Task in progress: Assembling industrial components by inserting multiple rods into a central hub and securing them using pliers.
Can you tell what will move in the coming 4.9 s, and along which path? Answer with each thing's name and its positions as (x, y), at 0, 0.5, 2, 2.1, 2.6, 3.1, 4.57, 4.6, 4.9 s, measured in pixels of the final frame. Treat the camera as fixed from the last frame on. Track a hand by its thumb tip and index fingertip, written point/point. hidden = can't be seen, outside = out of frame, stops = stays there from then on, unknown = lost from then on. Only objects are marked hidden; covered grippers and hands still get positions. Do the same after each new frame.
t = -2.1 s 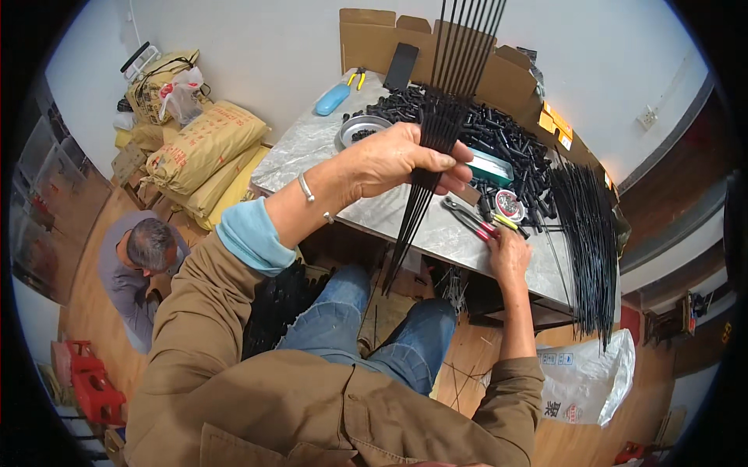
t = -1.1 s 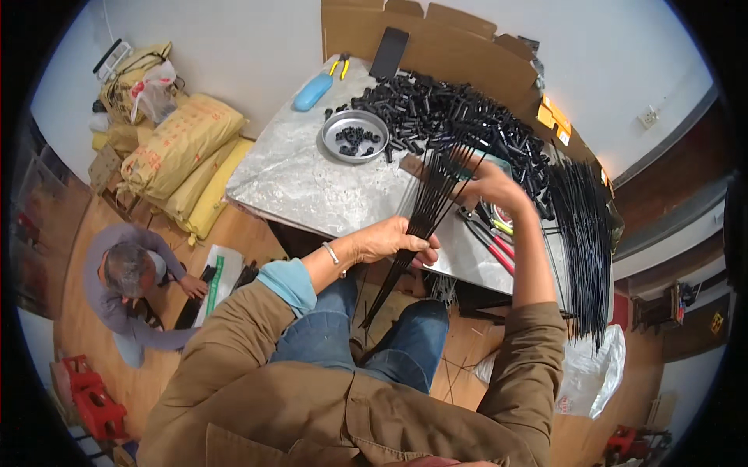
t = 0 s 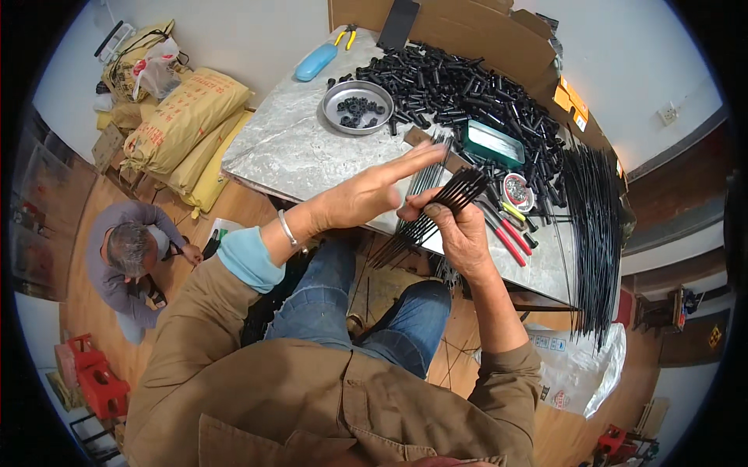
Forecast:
thin metal wire: hidden (486, 133) (487, 171) (488, 171) (490, 174) (489, 174) (477, 155) stops
left hand: (421, 215)/(442, 163) (471, 197)/(470, 195) (467, 171)/(477, 177) (469, 171)/(477, 178) (472, 174)/(480, 180) (473, 190)/(484, 184) (468, 198)/(465, 181) (469, 199)/(466, 182) (470, 202)/(469, 188)
right hand: (428, 204)/(413, 204) (487, 141)/(484, 137) (506, 181)/(504, 173) (506, 181)/(503, 173) (511, 180)/(507, 173) (502, 180)/(502, 176) (496, 161)/(495, 155) (492, 164)/(491, 157) (487, 164)/(482, 158)

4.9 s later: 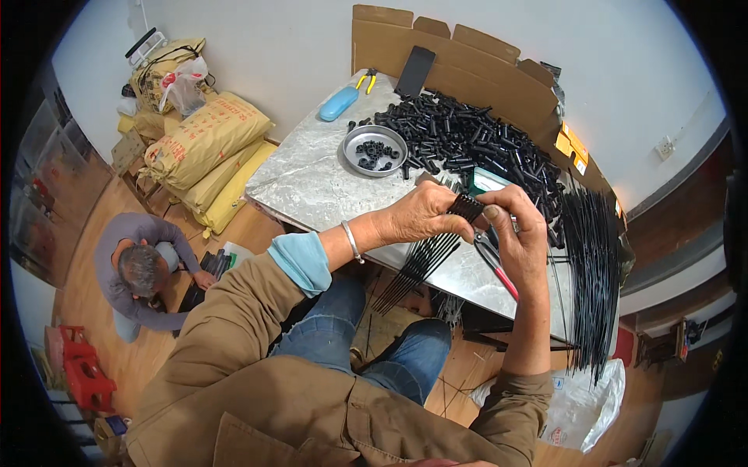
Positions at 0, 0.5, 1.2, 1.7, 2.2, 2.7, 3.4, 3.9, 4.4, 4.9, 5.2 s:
bundle of black hinged rods: (435, 248) (431, 251) (433, 253) (433, 258) (431, 257) (440, 248) (457, 255) (437, 254) (439, 243) stops
single black rod: (453, 273) (449, 277) (459, 277) (460, 276) (463, 284) (481, 281) (499, 278) (471, 293) (455, 286) (439, 280) (431, 277)
left hand: (473, 241)/(473, 229) (473, 242)/(476, 232) (473, 240)/(475, 239) (477, 242)/(477, 247) (471, 232)/(477, 240) (475, 244)/(481, 242) (458, 284)/(466, 254) (434, 290)/(445, 264) (428, 288)/(447, 262) (427, 288)/(453, 264) (425, 289)/(454, 264)
right hand: (489, 208)/(485, 203) (493, 205)/(486, 206) (491, 207)/(483, 208) (482, 216)/(484, 204) (483, 212)/(484, 202) (489, 212)/(485, 199) (510, 184)/(510, 182) (463, 192)/(466, 195) (536, 179)/(529, 176) (466, 204)/(467, 215) (476, 210)/(470, 217)

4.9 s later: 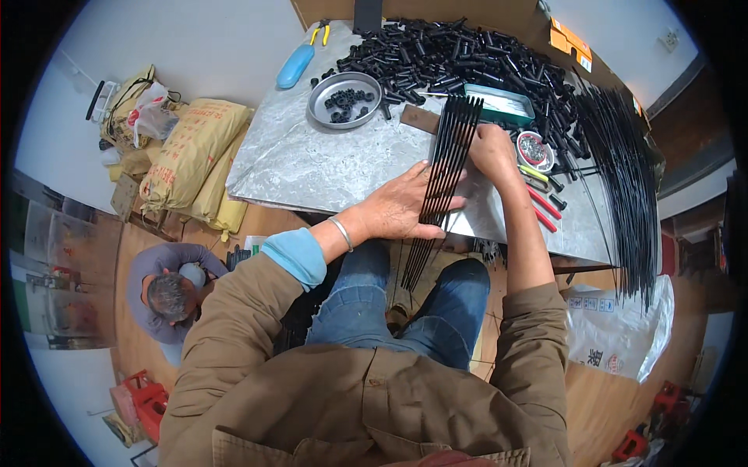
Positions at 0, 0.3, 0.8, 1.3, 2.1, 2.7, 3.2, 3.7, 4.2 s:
single black rod: (456, 222) (448, 220) (450, 207) (504, 204) (640, 266) (606, 187) (659, 200) hidden hidden
left hand: (442, 237)/(465, 202) (440, 238)/(467, 202) (442, 239)/(463, 200) (442, 238)/(461, 200) (440, 235)/(460, 190) (442, 242)/(462, 186) (435, 238)/(451, 176) (437, 240)/(454, 179) (437, 248)/(451, 187)
right hand: (465, 129)/(470, 141) (478, 133)/(474, 143) (462, 142)/(472, 131) (492, 209)/(488, 194) (637, 260)/(619, 253) (614, 144)/(615, 146) (676, 134)/(677, 132) (542, 104)/(544, 102) (499, 105)/(501, 104)

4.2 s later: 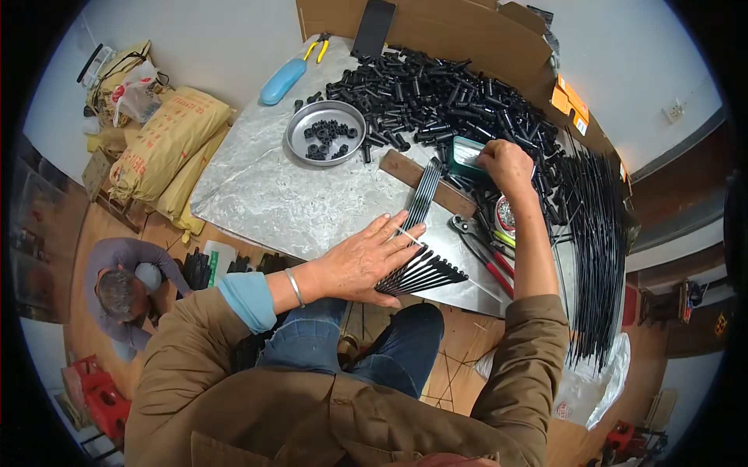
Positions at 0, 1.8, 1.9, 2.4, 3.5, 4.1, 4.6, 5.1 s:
thin metal wire: (418, 243) (484, 295) (484, 295) hidden hidden (483, 270) (488, 265) (493, 260)
thin metal wire: (477, 156) (447, 178) (447, 178) (447, 177) (447, 178) (447, 175) (441, 168) (451, 176)
right hand: (484, 161)/(487, 159) (462, 185)/(460, 179) (462, 185)/(460, 179) (463, 186)/(460, 180) (464, 185)/(462, 177) (462, 180)/(459, 174) (454, 174)/(454, 169) (474, 186)/(471, 178)

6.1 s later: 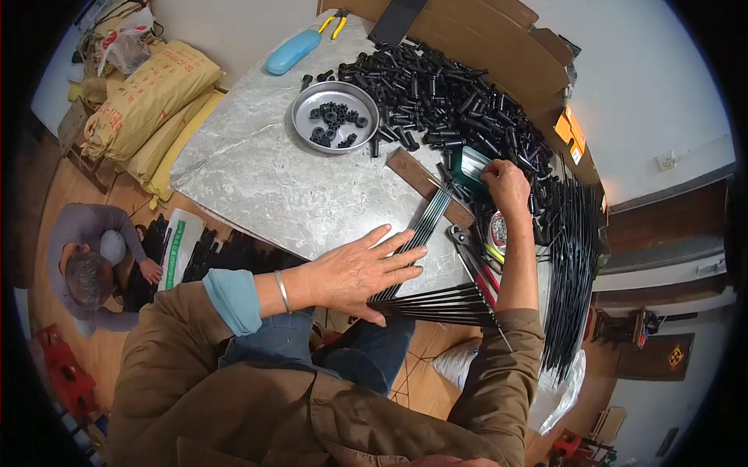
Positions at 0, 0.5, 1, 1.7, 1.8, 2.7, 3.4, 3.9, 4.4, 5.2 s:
right hand: (485, 177)/(489, 174) (481, 202)/(480, 197) (487, 219)/(484, 212) (486, 219)/(483, 212) (487, 220)/(484, 212) (486, 219)/(483, 213) (486, 219)/(484, 213) (487, 219)/(484, 213) (483, 212)/(480, 204) (481, 203)/(477, 198)

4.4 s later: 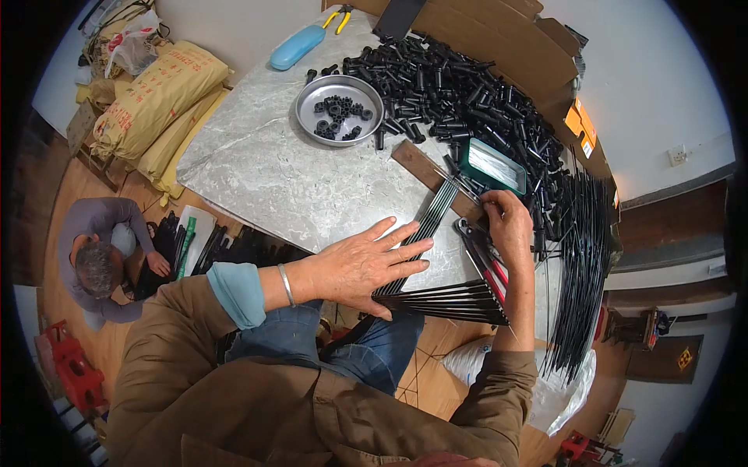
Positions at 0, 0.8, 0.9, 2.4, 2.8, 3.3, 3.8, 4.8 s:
bundle of black hinged rods: (409, 277) (408, 278) (407, 279) (371, 310) (362, 378) (413, 315) (401, 292) (386, 352)
thin metal wire: (492, 295) (495, 295) hidden hidden hidden hidden hidden (419, 378)
thin metal wire: (457, 186) (458, 183) (458, 183) hidden hidden hidden hidden (433, 379)
right hand: (493, 206)/(489, 198) (490, 197)/(486, 192) (491, 197)/(488, 192) (377, 348)/(372, 336) (370, 385)/(370, 378) (419, 422)/(415, 410) (356, 325)/(353, 309) (320, 384)/(319, 363)

